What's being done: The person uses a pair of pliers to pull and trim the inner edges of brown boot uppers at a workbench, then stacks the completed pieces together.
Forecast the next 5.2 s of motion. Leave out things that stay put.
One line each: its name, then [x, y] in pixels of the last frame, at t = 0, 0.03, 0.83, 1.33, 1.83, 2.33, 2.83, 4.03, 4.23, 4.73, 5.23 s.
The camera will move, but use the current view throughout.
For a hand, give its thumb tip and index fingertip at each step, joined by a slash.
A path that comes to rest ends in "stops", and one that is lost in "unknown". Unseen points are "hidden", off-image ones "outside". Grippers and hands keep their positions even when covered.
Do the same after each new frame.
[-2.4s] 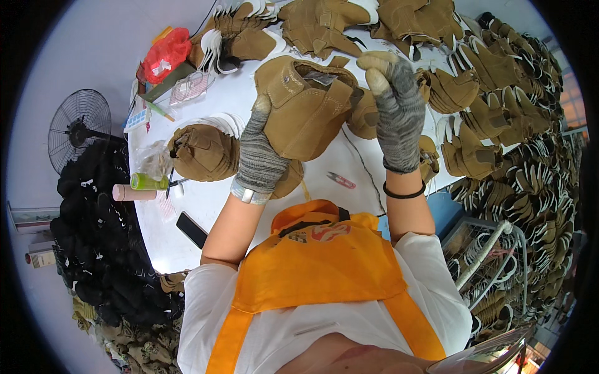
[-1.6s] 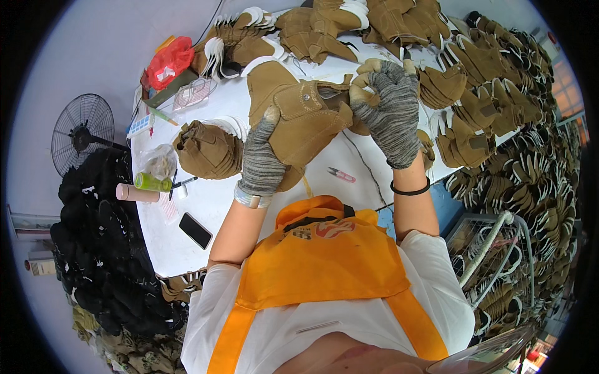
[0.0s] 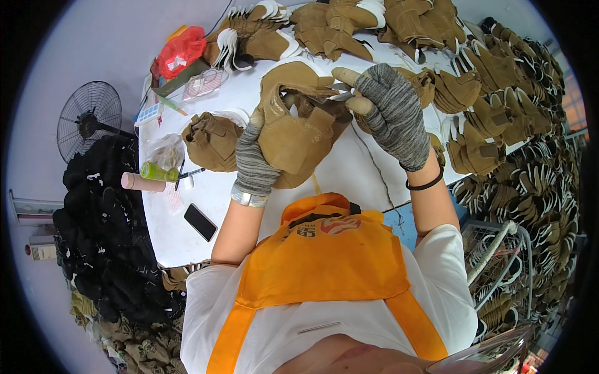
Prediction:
brown boot upper: [298, 126] [297, 126] [300, 124] [302, 124] [303, 111] [293, 87] [318, 102] [280, 86] [280, 84] [273, 83] [270, 85]
pink thread snips: [344, 92] [343, 92] [349, 99] [350, 102] [383, 122] [349, 131] [394, 130] [292, 158] [291, 158] [287, 164] [287, 166]
left hand: [250, 112]/[276, 95] [250, 113]/[276, 95] [258, 113]/[286, 93] [259, 114]/[288, 94] [269, 116]/[290, 98] [293, 114]/[302, 96] [272, 120]/[287, 108] [249, 116]/[261, 86] [250, 116]/[262, 88] [238, 117]/[252, 87] [234, 121]/[246, 87]
right hand: [350, 99]/[341, 73] [349, 99]/[340, 74] [352, 108]/[349, 88] [361, 111]/[354, 93] [356, 125]/[362, 98] [344, 123]/[344, 108] [360, 123]/[365, 112] [303, 166]/[294, 194] [304, 166]/[298, 195] [303, 173]/[288, 200] [297, 192]/[294, 201]

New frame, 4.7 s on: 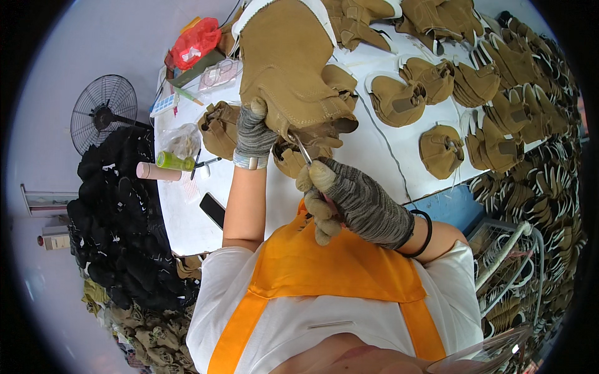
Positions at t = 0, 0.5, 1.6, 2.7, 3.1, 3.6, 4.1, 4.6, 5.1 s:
brown boot upper: [290, 70] [286, 72] [288, 85] [228, 149] [227, 148] [222, 150] [224, 148] [227, 146] [214, 133]
pink thread snips: [304, 152] [304, 154] [359, 131] [339, 135] [336, 139] [337, 142] [334, 143] [334, 145] [339, 116]
left hand: [254, 104]/[269, 75] [250, 108]/[262, 75] [285, 116]/[293, 92] [240, 107]/[262, 86] [227, 113]/[248, 90] [220, 117]/[240, 93] [220, 116]/[241, 93] [221, 114]/[241, 92] [229, 109]/[248, 88]
right hand: [320, 162]/[304, 189] [314, 180]/[311, 190] [360, 124]/[357, 117] [344, 150]/[353, 125] [353, 152]/[351, 132] [360, 153]/[353, 129] [356, 154]/[349, 129] [356, 158]/[347, 133] [348, 129]/[345, 109]

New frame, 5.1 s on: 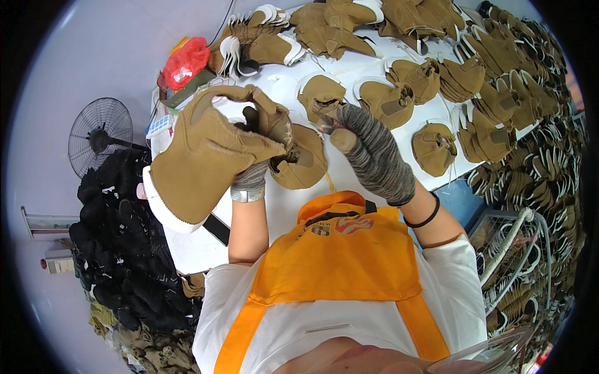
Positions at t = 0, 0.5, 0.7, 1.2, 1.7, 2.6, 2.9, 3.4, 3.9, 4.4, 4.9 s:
brown boot upper: [211, 150] [228, 138] [225, 138] [236, 129] [244, 109] [280, 102] [263, 105] [263, 125] [275, 134] [281, 127] [280, 123]
pink thread snips: [328, 124] [326, 100] [327, 96] [372, 76] [365, 94] [359, 117] [353, 169] [366, 123] [311, 168] [355, 109] [368, 118]
left hand: [223, 126]/[240, 105] [256, 125]/[268, 100] [279, 128]/[274, 102] [301, 124]/[285, 98] [273, 128]/[286, 103] [249, 119]/[272, 99] [230, 129]/[267, 104] [239, 147]/[272, 118] [256, 140]/[278, 116] [259, 138]/[275, 114] unknown
right hand: [337, 135]/[333, 117] [327, 116]/[331, 93] [334, 113]/[338, 94] [368, 86]/[354, 90] [359, 108]/[348, 115] [355, 126]/[337, 128] [340, 174]/[342, 165] [337, 133]/[336, 115] [311, 145]/[316, 138] [340, 123]/[347, 96] [352, 129]/[356, 111]

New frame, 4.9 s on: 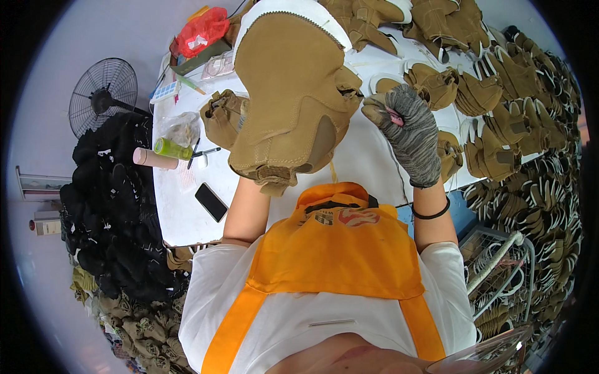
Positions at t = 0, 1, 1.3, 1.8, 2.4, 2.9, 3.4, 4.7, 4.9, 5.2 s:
brown boot upper: [299, 102] [299, 91] [289, 100] [274, 103] [272, 104] [279, 106] [321, 96] [319, 88] [313, 84] [316, 90]
pink thread snips: [389, 113] [338, 148] [396, 93] [366, 103] [334, 111] [339, 113] [399, 106] [361, 105] [363, 105] [369, 110]
right hand: [371, 121]/[378, 104] [338, 154]/[337, 126] [362, 91]/[368, 80] [340, 110]/[342, 97] [342, 120]/[337, 112] [347, 124]/[341, 118] [404, 107]/[386, 113] [366, 118]/[367, 90] [365, 123]/[372, 99] [369, 127]/[375, 103]

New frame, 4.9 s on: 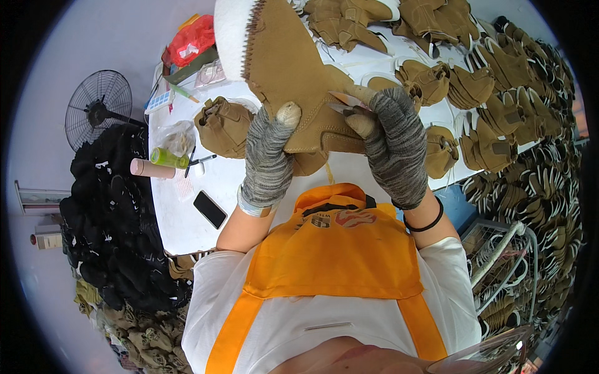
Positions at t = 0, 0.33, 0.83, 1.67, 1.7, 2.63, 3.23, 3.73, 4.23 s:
brown boot upper: [301, 86] [305, 92] [314, 92] [297, 93] [297, 92] [294, 74] [279, 96] [278, 102] [301, 120]
pink thread snips: [350, 104] [358, 109] [354, 126] [430, 98] [429, 100] [356, 100] [363, 165] stops
left hand: [294, 106]/[307, 82] [293, 106]/[319, 91] [310, 109]/[319, 96] [274, 101]/[288, 89] [271, 99]/[287, 88] [303, 101]/[283, 78] [243, 106]/[256, 88] [247, 128]/[267, 105] [260, 134]/[268, 129]
right hand: [355, 122]/[361, 97] [359, 125]/[364, 102] [351, 128]/[353, 104] [411, 96]/[420, 88] [410, 98]/[419, 91] [359, 113]/[361, 96] [362, 148]/[363, 140] [329, 112]/[321, 105] [321, 135]/[317, 118]

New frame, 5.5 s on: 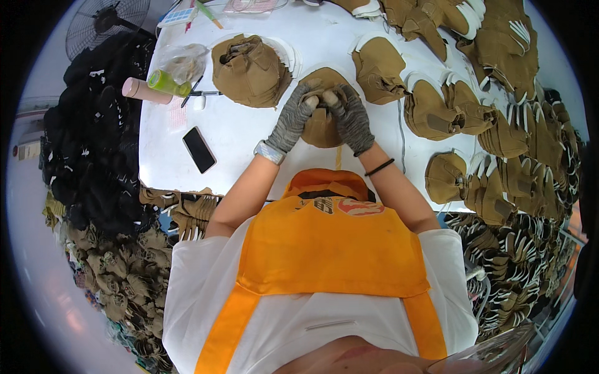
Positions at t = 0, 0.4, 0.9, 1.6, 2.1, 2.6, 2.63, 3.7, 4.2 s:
stack of nested brown boot uppers: [251, 71] [251, 71] [248, 54] [235, 49] [236, 48] [234, 48] [236, 48] [231, 46] [253, 67]
left hand: [316, 103]/[320, 88] [270, 85]/[247, 57] [240, 27]/[230, 11] [209, 19]/[211, 14] [212, 19]/[210, 13] [215, 20]/[210, 15] [216, 21]/[210, 14] [222, 25]/[209, 12] [254, 60]/[237, 29]
right hand: [327, 100]/[331, 90] [344, 112]/[349, 99] [337, 181]/[331, 173] [245, 118]/[260, 97] [250, 89]/[261, 79] [251, 68]/[268, 71] [250, 67]/[269, 71] [233, 66]/[248, 46] [277, 179]/[280, 174]

